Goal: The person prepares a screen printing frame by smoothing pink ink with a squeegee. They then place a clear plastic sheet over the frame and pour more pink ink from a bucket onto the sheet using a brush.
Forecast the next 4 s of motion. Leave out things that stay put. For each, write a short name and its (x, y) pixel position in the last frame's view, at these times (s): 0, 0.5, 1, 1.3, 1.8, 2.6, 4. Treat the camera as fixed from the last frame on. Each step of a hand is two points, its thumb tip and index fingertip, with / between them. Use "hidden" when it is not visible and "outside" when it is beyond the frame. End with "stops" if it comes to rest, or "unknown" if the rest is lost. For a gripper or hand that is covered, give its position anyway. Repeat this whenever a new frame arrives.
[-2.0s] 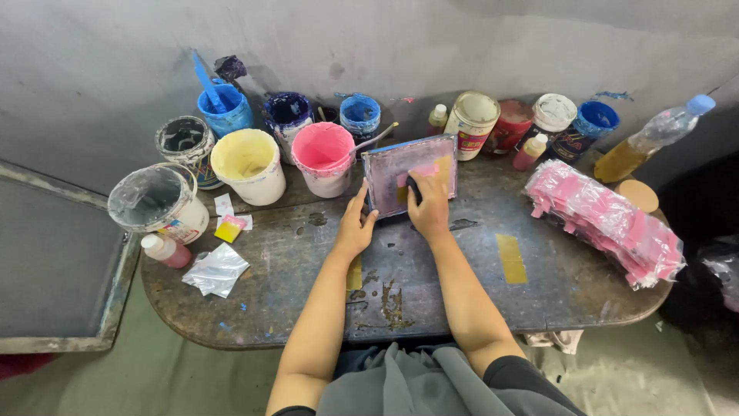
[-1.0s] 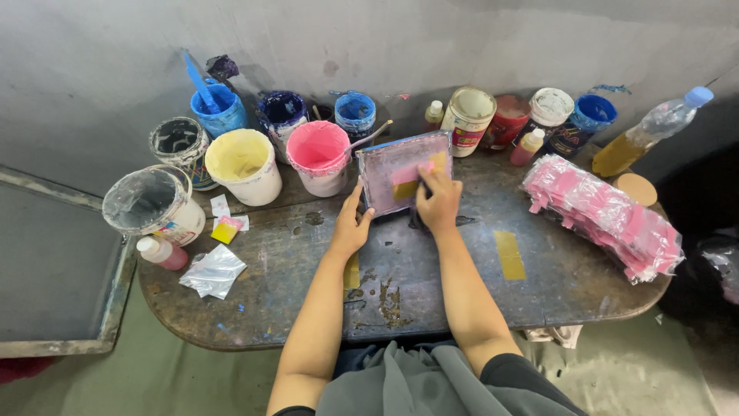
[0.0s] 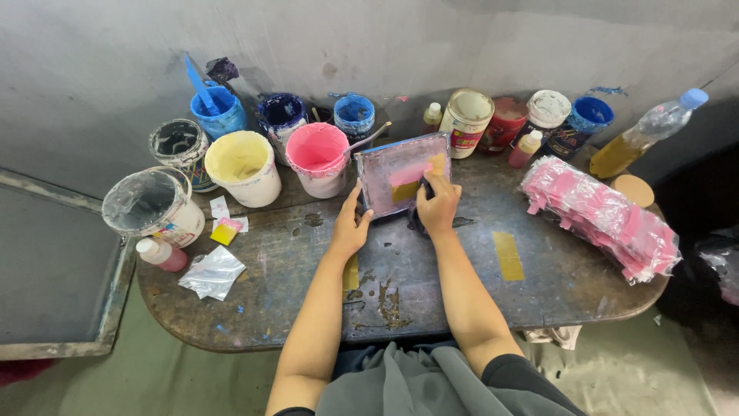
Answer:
blue screen printing frame with pink ink: (403, 174) (407, 176) (409, 176) (410, 176) (415, 181) (410, 222) (306, 258)
dark crumpled rag: (423, 199) (434, 197) (409, 190) (436, 191) (433, 196) (477, 230) (379, 144)
left hand: (369, 212)/(359, 182) (371, 212)/(362, 183) (372, 215)/(363, 187) (375, 215)/(366, 187) (370, 212)/(358, 181) (355, 218)/(362, 210) (271, 319)/(273, 315)
right hand: (424, 186)/(423, 175) (447, 169)/(450, 160) (406, 182)/(400, 166) (442, 174)/(450, 154) (435, 183)/(428, 173) (488, 216)/(486, 206) (379, 152)/(383, 131)

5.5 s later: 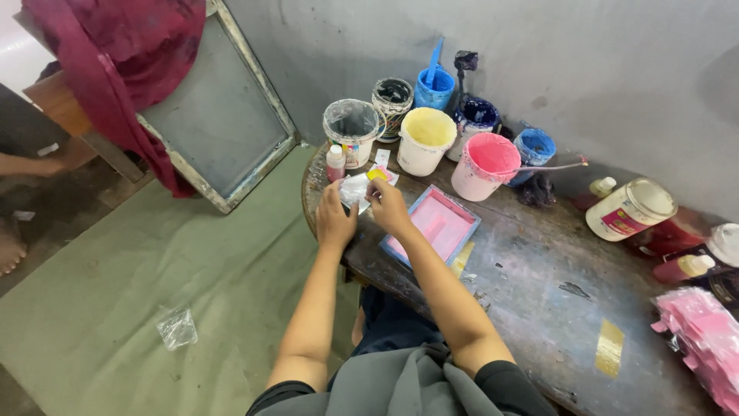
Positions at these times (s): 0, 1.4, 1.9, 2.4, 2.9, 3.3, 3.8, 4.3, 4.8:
clear plastic sheet: (354, 192) (409, 212) (529, 240) (553, 249) (543, 250) (550, 253) (547, 250) (554, 254) (564, 249)
left hand: (357, 203)/(341, 181) (369, 206)/(370, 203) (473, 217)/(479, 212) (533, 245)/(552, 233) (534, 253)/(538, 239) (534, 247)/(535, 225) (513, 228)/(520, 208) (512, 219)/(520, 216) (533, 228)/(528, 237)
right hand: (367, 196)/(369, 194) (458, 216)/(468, 205) (602, 250)/(608, 251) (599, 265)/(605, 256) (568, 257)/(570, 248) (624, 279)/(625, 271) (607, 265)/(613, 259) (625, 268)/(623, 263) (612, 273)/(612, 274)

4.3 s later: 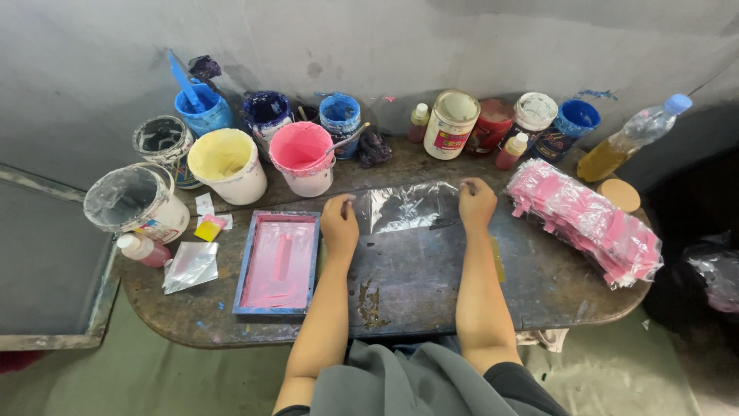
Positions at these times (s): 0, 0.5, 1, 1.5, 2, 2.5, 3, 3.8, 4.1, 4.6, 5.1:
dark crumpled rag: (373, 148) (373, 148) (373, 148) (373, 148) (373, 148) (373, 148) (373, 148) (373, 148) (378, 174) (385, 175) (384, 176)
clear plastic sheet: (406, 207) (413, 197) (405, 203) (398, 204) (382, 208) (370, 209) (411, 221) (413, 227) (415, 230) (426, 232) (423, 233)
left hand: (346, 204)/(351, 198) (364, 206)/(365, 216) (355, 223)/(358, 213) (390, 224)/(385, 214) (359, 221)/(354, 212) (345, 223)/(345, 210) (398, 232)/(396, 220) (368, 216)/(364, 206) stops
right hand: (465, 186)/(462, 182) (462, 192)/(463, 192) (463, 204)/(460, 200) (445, 202)/(444, 196) (427, 208)/(425, 200) (415, 210)/(413, 201) (469, 200)/(464, 199) (391, 162)/(391, 161) (384, 179)/(382, 175) (383, 186)/(378, 191) (380, 191)/(375, 196)

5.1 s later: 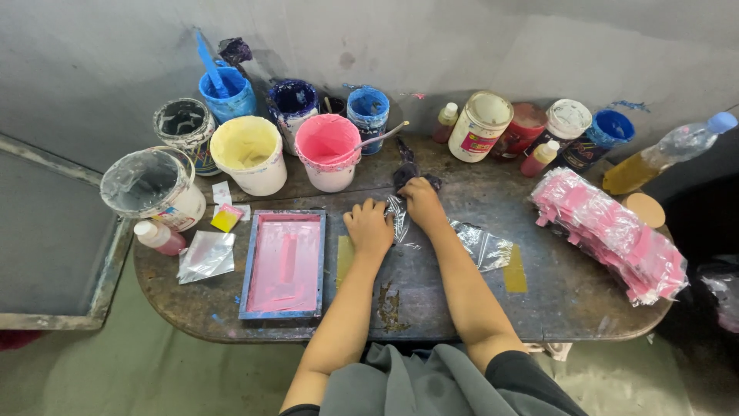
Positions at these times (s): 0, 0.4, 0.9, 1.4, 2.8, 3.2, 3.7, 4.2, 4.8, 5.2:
dark crumpled rag: (411, 174) (422, 171) (422, 171) (422, 171) (415, 182) (417, 181) (418, 181) (417, 180) (418, 180) (434, 176)
left hand: (390, 216)/(385, 208) (391, 215)/(382, 201) (391, 213)/(383, 198) (389, 214)/(387, 207) (389, 214)/(391, 211) (386, 214)/(390, 210) (386, 215)/(389, 211) (387, 215)/(389, 212) (387, 214)/(388, 209) (396, 222)/(394, 221)
right hand: (405, 190)/(400, 194) (408, 193)/(406, 192) (401, 203)/(401, 198) (401, 205)/(399, 199) (413, 212)/(409, 215) (401, 218)/(399, 218) (402, 217)/(400, 216) (407, 207)/(406, 206) (403, 213)/(402, 213) (464, 176)/(461, 168)

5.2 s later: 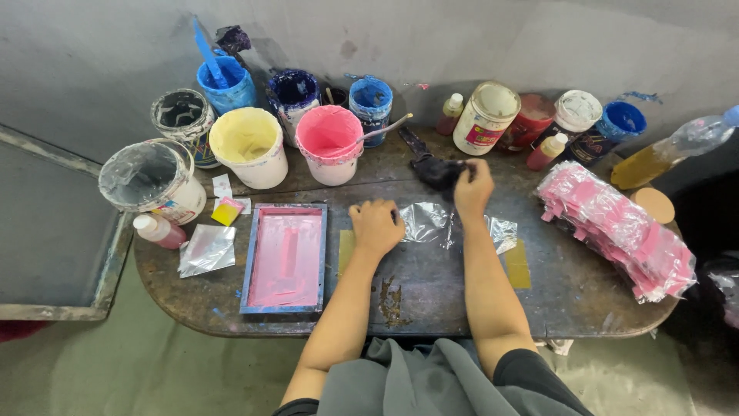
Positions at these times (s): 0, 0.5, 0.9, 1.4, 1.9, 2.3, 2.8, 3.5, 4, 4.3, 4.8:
dark crumpled rag: (436, 171) (386, 178) (361, 180) (374, 172) (429, 142) (444, 147) stops
clear plastic sheet: (448, 228) (462, 235) (458, 234) (457, 230) (420, 217) (424, 216) (407, 205) (430, 199) (407, 201) (398, 200) (396, 199)
left hand: (397, 218)/(395, 217) (408, 232)/(405, 225) (403, 226)/(401, 226) (393, 217)/(392, 210) (364, 206)/(358, 183) (413, 223)/(409, 199) (380, 212)/(379, 185) (386, 204)/(395, 196) (388, 209)/(402, 189) (407, 217)/(408, 201) (401, 212)/(393, 193)
right hand: (467, 171)/(464, 163) (400, 190)/(380, 187) (360, 200)/(350, 192) (381, 178)/(375, 174) (444, 151)/(439, 144) (464, 191)/(463, 186) (466, 184)/(462, 178) (482, 177)/(483, 176) (449, 187)/(449, 181) (468, 181)/(470, 170) (438, 202)/(435, 191)

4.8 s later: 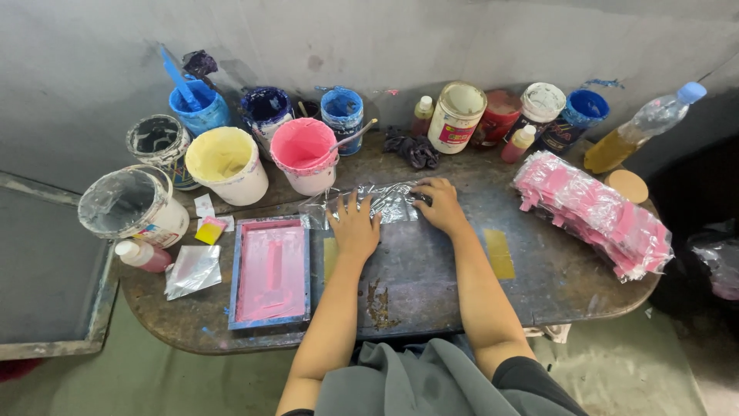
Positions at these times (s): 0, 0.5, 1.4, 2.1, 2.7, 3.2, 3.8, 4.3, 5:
blue screen printing frame with pink ink: (271, 272) (271, 272) (328, 260) (422, 173) (432, 179) (446, 178) (456, 171) (396, 194) (409, 196)
clear plastic sheet: (372, 203) (360, 208) (375, 206) (344, 207) (351, 208) (350, 208) (351, 207) (317, 212) (317, 212)
left hand: (378, 215)/(369, 197) (297, 254)/(290, 240) (294, 300)/(283, 277) (381, 202)/(387, 184) (367, 207)/(369, 194) (368, 210)/(368, 200) (358, 198)/(360, 190) (352, 191)/(356, 182) (373, 201)/(370, 184)
right hand: (415, 202)/(411, 192) (392, 206)/(387, 200) (368, 262)/(367, 249) (457, 178)/(457, 167) (467, 180)/(465, 167) (480, 181)/(477, 167) (491, 178)/(488, 167) (428, 193)/(427, 177) (434, 192)/(439, 177)

